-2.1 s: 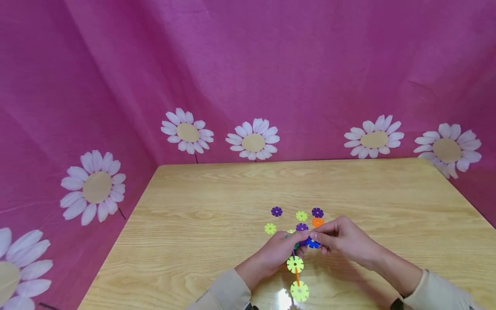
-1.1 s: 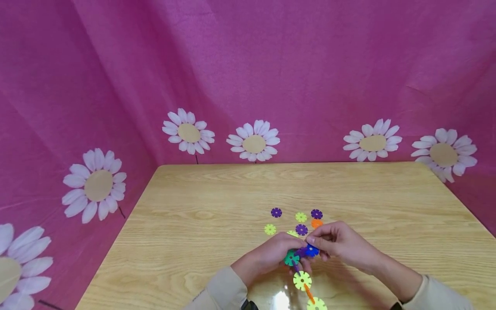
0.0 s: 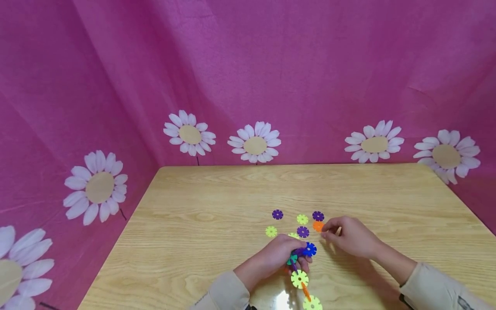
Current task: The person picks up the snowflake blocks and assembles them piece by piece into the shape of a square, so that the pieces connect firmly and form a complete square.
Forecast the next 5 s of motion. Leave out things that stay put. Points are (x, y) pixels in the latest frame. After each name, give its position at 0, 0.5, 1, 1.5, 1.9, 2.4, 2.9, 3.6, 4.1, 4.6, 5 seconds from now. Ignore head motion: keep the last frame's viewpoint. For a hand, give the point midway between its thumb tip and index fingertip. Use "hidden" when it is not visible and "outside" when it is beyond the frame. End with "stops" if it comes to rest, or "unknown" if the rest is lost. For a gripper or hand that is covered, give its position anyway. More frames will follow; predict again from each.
multicolored snowflake block assembly: (295, 265) (292, 265) (291, 266) (292, 265) (292, 265) (292, 264) (291, 263) (288, 261) stops
orange snowflake block: (319, 226) (319, 226) (317, 224) (316, 225) (314, 226) (315, 234) (312, 240) (311, 242) (314, 243) (312, 244) (308, 243)
left hand: (311, 247) (308, 248) (307, 249) (307, 248) (307, 247) (307, 247) (306, 246) (303, 243) (305, 243) (306, 244) (303, 240)
right hand: (321, 231) (320, 228) (317, 225) (317, 225) (314, 223) (318, 228) (315, 233) (315, 236) (316, 238) (316, 239) (312, 239)

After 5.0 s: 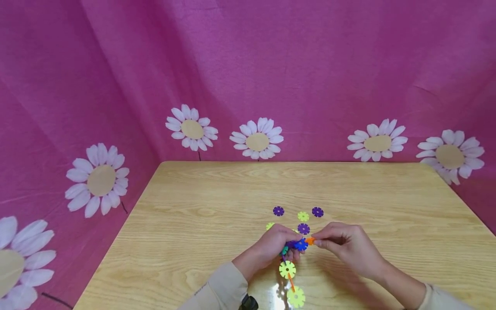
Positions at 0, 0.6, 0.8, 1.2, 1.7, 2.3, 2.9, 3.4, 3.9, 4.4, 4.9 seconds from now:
multicolored snowflake block assembly: (286, 257) (287, 259) (288, 260) (286, 260) (282, 263) (277, 266) (277, 267) (279, 267) stops
purple snowflake block: (318, 212) (318, 212) (318, 212) (318, 212) (318, 212) (318, 212) (318, 212) (318, 212) (317, 212) (319, 214) (318, 224)
left hand: (305, 238) (306, 240) (310, 242) (317, 241) (317, 243) (312, 248) stops
right hand: (314, 237) (312, 237) (315, 234) (315, 223) (312, 228) (320, 225) (318, 221) (319, 213) (318, 210) (317, 213) (317, 221)

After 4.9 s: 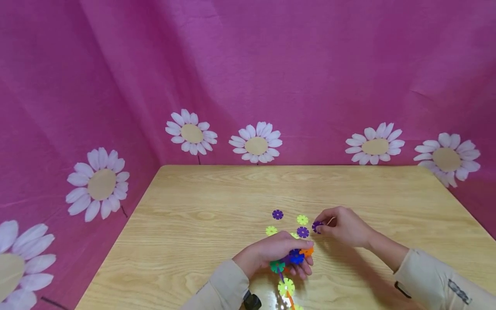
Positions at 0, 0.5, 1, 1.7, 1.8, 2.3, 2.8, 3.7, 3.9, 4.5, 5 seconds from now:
orange snowflake block: (307, 251) (305, 251) (305, 249) (307, 249) (307, 249) (306, 249) (304, 249) (298, 250) (297, 250) (293, 248) (291, 248)
purple snowflake block: (317, 226) (318, 235) (319, 243) (320, 244) (319, 244) (317, 244) (313, 244) (308, 247) (306, 245) (301, 245) (299, 244)
left hand: (313, 251) (312, 250) (313, 250) (315, 247) (315, 247) (312, 247) (310, 247) (309, 244) (307, 243) (302, 242) (300, 243)
right hand: (316, 224) (316, 231) (316, 235) (316, 238) (316, 239) (314, 239) (310, 238) (305, 238) (305, 235) (304, 232) (304, 230)

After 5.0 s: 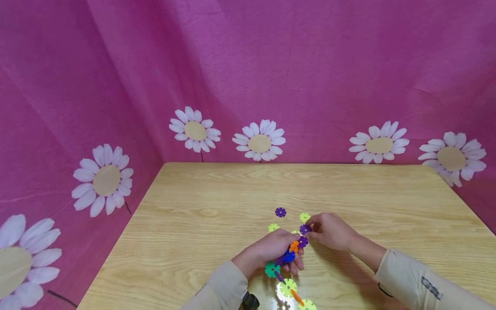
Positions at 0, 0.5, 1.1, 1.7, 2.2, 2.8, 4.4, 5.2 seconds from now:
multicolored snowflake block assembly: (274, 271) (274, 270) (275, 270) (276, 268) (278, 268) (281, 269) (298, 286) (296, 281)
purple snowflake block: (302, 242) (302, 241) (301, 239) (299, 235) (300, 233) (302, 232) (301, 245) (297, 242)
purple snowflake block: (305, 229) (305, 230) (309, 231) (313, 238) (312, 237) (310, 235) (307, 244) (303, 241)
left hand: (303, 241) (302, 241) (301, 239) (300, 235) (301, 232) (302, 230) (314, 238) (306, 236)
right hand: (307, 228) (306, 229) (310, 227) (316, 234) (313, 235) (312, 235) (307, 223) (310, 221)

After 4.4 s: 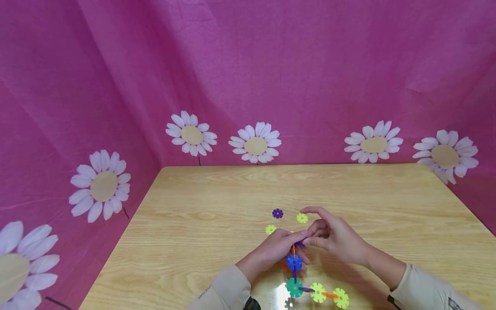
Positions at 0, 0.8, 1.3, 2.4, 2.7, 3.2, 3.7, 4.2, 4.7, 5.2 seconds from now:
purple snowflake block: (302, 244) (299, 240) (297, 239) (299, 240) (298, 237) stops
yellow-green snowflake block: (302, 218) (302, 218) (302, 218) (301, 219) (305, 221) (309, 230) (308, 230) (307, 233) (307, 237) (306, 237)
left hand: (310, 237) (302, 236) stops

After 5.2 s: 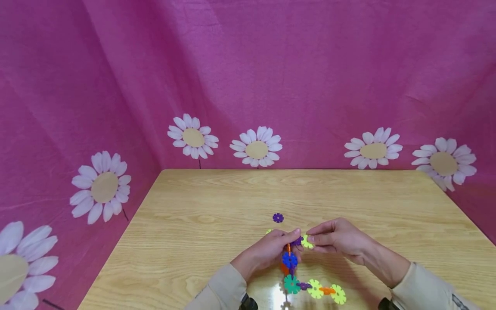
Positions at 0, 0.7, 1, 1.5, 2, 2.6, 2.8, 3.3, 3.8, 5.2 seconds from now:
multicolored snowflake block assembly: (292, 283) (292, 286) (286, 285) (288, 291) (288, 290) (286, 291) (286, 291) stops
orange snowflake block: (289, 249) (290, 250) (288, 249) (285, 253) (283, 252) (282, 254) (282, 254) (280, 253) stops
purple snowflake block: (293, 243) (293, 244) (290, 241) (288, 244) (286, 244) (285, 245) (284, 245) (283, 244) stops
purple snowflake block: (298, 240) (299, 242) (297, 240) (294, 243) (293, 242) (291, 243) (290, 243) (289, 243) stops
yellow-green snowflake block: (308, 241) (307, 242) (307, 241) (302, 243) (302, 241) (300, 243) (299, 242) (298, 241) stops
right hand: (308, 234) (305, 233) (307, 232) (303, 231) (304, 226) (301, 225) (299, 228) (299, 236) (296, 238) (306, 233)

